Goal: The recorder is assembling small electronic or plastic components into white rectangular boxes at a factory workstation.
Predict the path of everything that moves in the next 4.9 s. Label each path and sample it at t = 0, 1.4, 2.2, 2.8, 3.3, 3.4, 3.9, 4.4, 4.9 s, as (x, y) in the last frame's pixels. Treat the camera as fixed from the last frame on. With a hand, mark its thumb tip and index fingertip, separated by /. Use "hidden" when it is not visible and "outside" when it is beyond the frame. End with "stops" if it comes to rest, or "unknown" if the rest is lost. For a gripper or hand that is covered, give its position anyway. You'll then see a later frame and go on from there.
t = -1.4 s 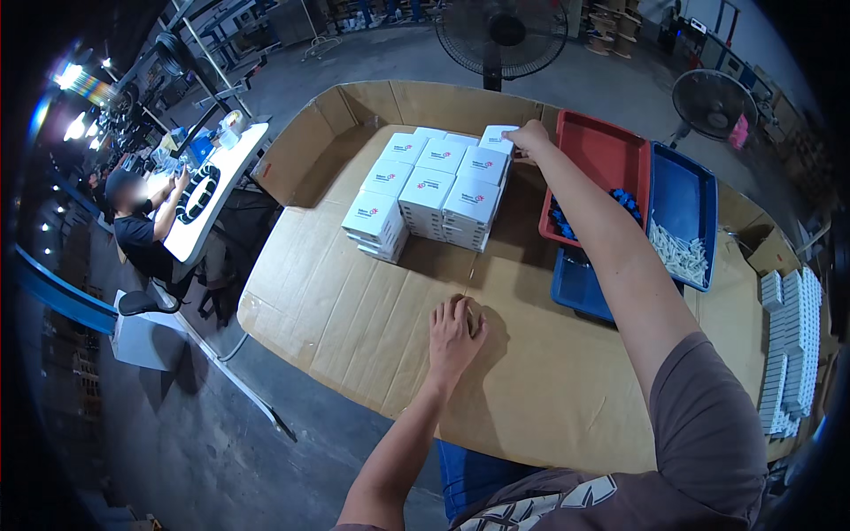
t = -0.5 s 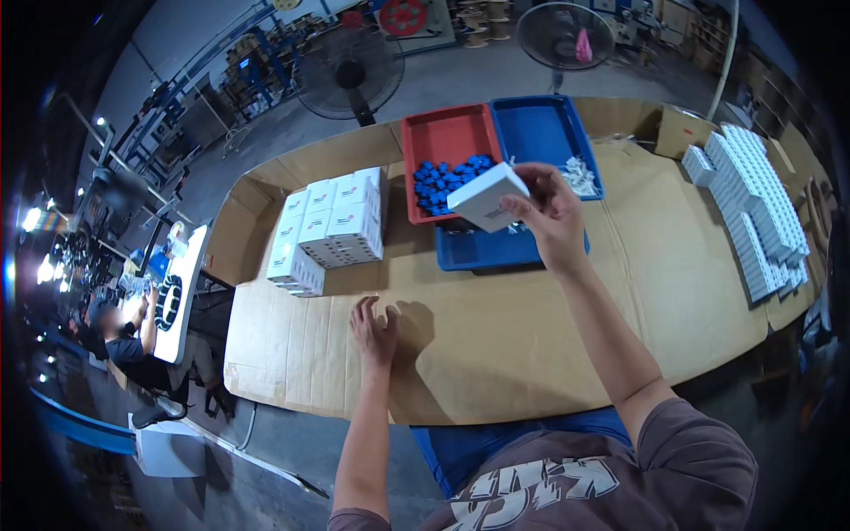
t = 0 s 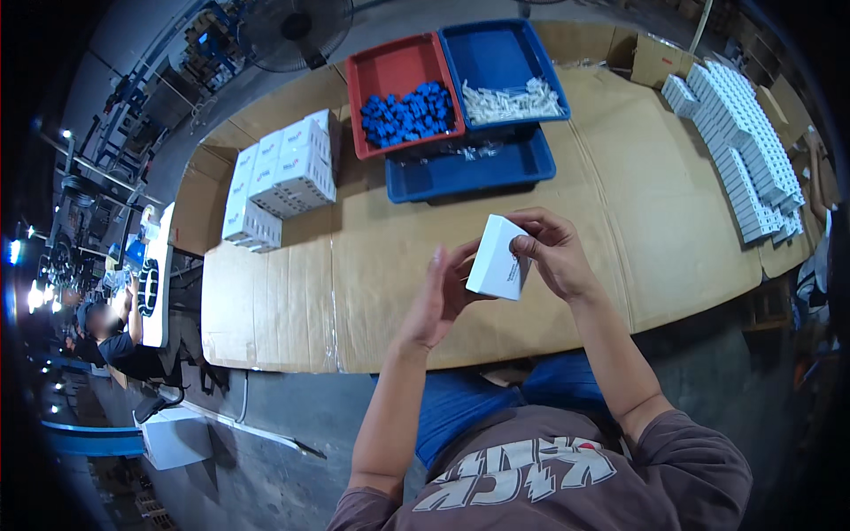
small white cardboard box: (499, 258) (504, 324) (498, 327) (480, 315) (480, 319) (480, 319) (484, 321) (484, 321) (480, 337)
left hand: (447, 245)/(488, 241) (491, 312)/(511, 301) (485, 315)/(507, 306) (477, 312)/(466, 284) (481, 326)/(471, 292) (480, 328)/(469, 292) (488, 331)/(474, 297) (498, 342)/(463, 292) (494, 360)/(469, 304)
right hand: (513, 242)/(504, 217) (507, 354)/(502, 303) (515, 353)/(497, 308) (494, 345)/(488, 313) (501, 344)/(490, 319) (500, 345)/(490, 319) (504, 349)/(496, 323) (509, 321)/(497, 300) (482, 344)/(483, 315)

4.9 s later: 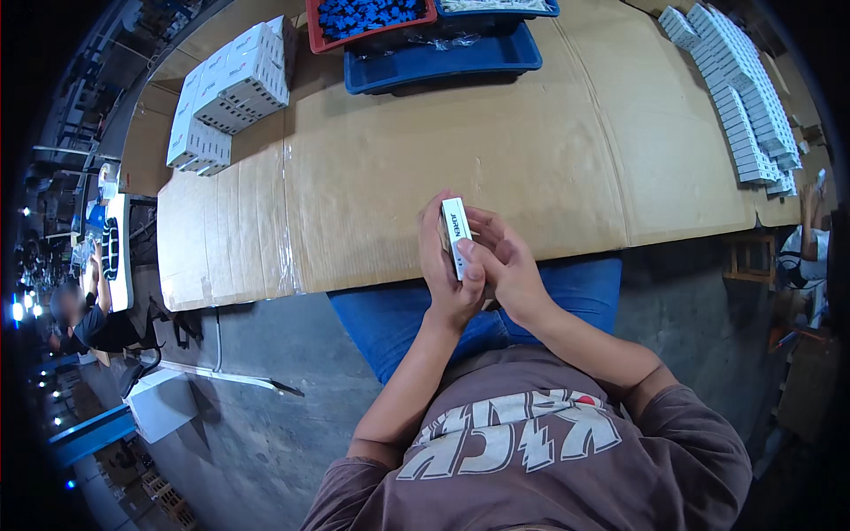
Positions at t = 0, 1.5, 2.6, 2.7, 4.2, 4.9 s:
small white cardboard box: (457, 235) (459, 232) (492, 225) (493, 220) (456, 231) (463, 225)
left hand: (477, 260)/(442, 196) (470, 263)/(441, 195) (476, 231)/(491, 210) (488, 238)/(484, 205) (446, 226)/(473, 227) (481, 254)/(430, 193)
right hand: (459, 244)/(460, 211) (479, 230)/(454, 219) (502, 272)/(489, 197) (510, 263)/(491, 192) (483, 251)/(474, 218) (493, 221)/(472, 219)

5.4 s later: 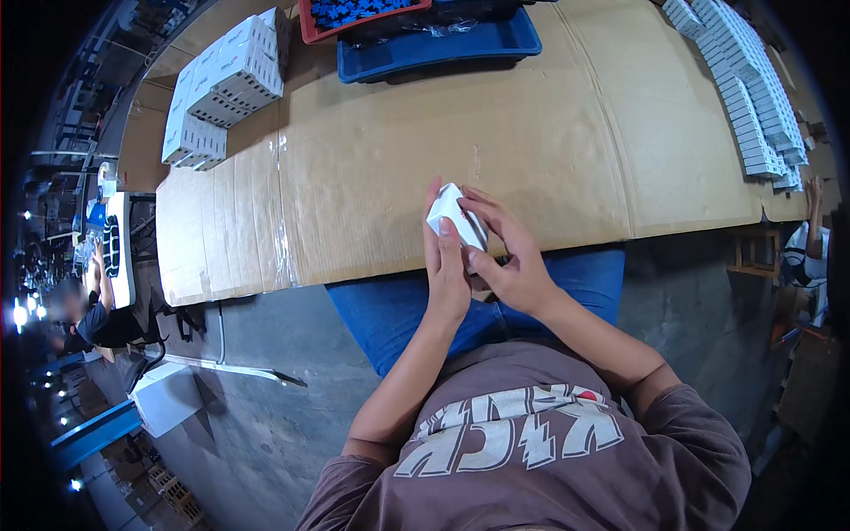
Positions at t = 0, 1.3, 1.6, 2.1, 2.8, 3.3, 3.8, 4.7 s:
small white cardboard box: (457, 218) (460, 243) (463, 243) (465, 240) (456, 243) (454, 253) (442, 227) (498, 215)
left hand: (437, 220)/(435, 185) (435, 267)/(437, 194) (445, 270)/(446, 197) (464, 267)/(445, 196) (470, 261)/(440, 199) (453, 270)/(447, 214) (423, 250)/(412, 190) (492, 227)/(468, 195)
right hand: (470, 254)/(467, 203) (486, 217)/(459, 231) (491, 217)/(450, 239) (485, 214)/(455, 233) (457, 250)/(456, 209) (466, 258)/(455, 221) (472, 266)/(457, 218) (526, 253)/(498, 180)

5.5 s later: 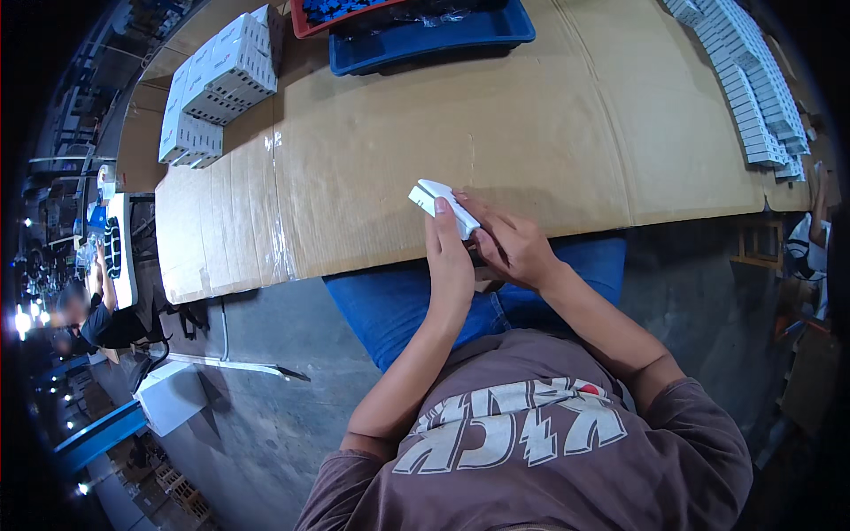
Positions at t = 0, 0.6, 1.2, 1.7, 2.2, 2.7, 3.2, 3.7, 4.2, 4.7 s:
small white cardboard box: (444, 208) (438, 217) (461, 211) (443, 208) (443, 212) (439, 224) (452, 222) (455, 230) (455, 234) (444, 210)
left hand: (431, 203)/(458, 197) (422, 214)/(449, 200) (476, 240)/(422, 170) (425, 217)/(425, 174) (430, 226)/(426, 178) (416, 232)/(418, 173) (465, 251)/(427, 176) (475, 252)/(441, 190) (450, 255)/(445, 200) (427, 213)/(435, 183)
right hand: (473, 238)/(462, 199) (471, 238)/(460, 205) (469, 217)/(460, 195) (465, 246)/(457, 204) (467, 247)/(456, 207) (475, 210)/(456, 231) (477, 203)/(454, 210) (457, 226)/(451, 201) (466, 233)/(450, 207) (468, 254)/(465, 192)

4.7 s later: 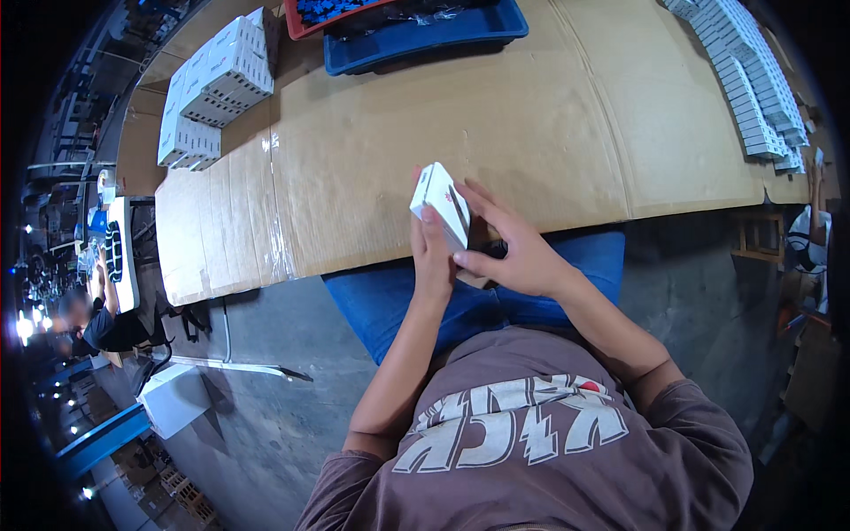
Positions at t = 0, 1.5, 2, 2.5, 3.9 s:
left hand: (422, 209)/(431, 180) (431, 199)/(435, 181) (445, 198)/(461, 191) (442, 211)/(463, 202) (425, 206)/(414, 165)
right hand: (465, 250)/(460, 188) (477, 233)/(458, 188) (476, 224)/(467, 192) (475, 227)/(467, 199) (461, 242)/(456, 193)

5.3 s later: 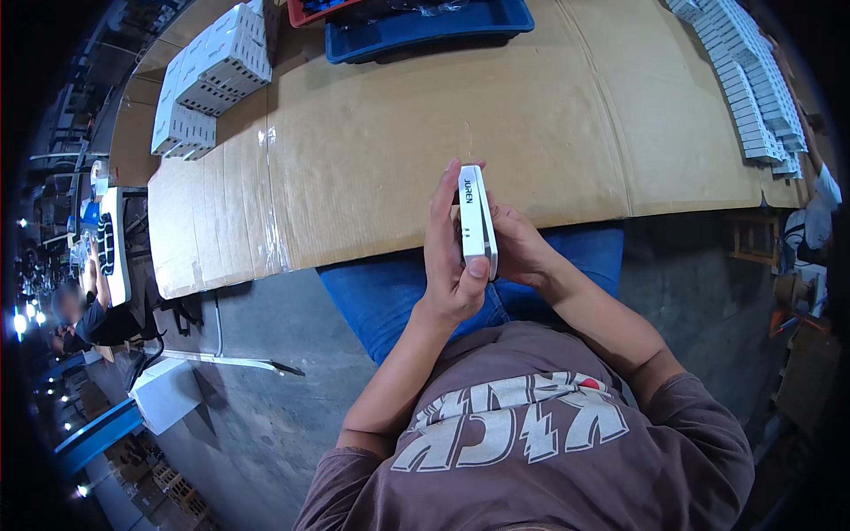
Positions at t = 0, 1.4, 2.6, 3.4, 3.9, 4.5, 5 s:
small white cardboard box: (475, 219) (443, 203) (483, 191) (461, 189) (442, 193) (466, 191) (459, 182)
left hand: (486, 264)/(444, 163) (454, 245)/(408, 163) (492, 206)/(454, 165) (451, 183)/(472, 184) (427, 187)/(447, 180) (488, 230)/(436, 156) (457, 190)/(440, 151)
right hand: (489, 193)/(451, 210) (461, 202)/(442, 174) (518, 198)/(484, 155) (491, 215)/(482, 184) (480, 213)/(463, 186) (490, 174)/(469, 191) (467, 216)/(470, 167)

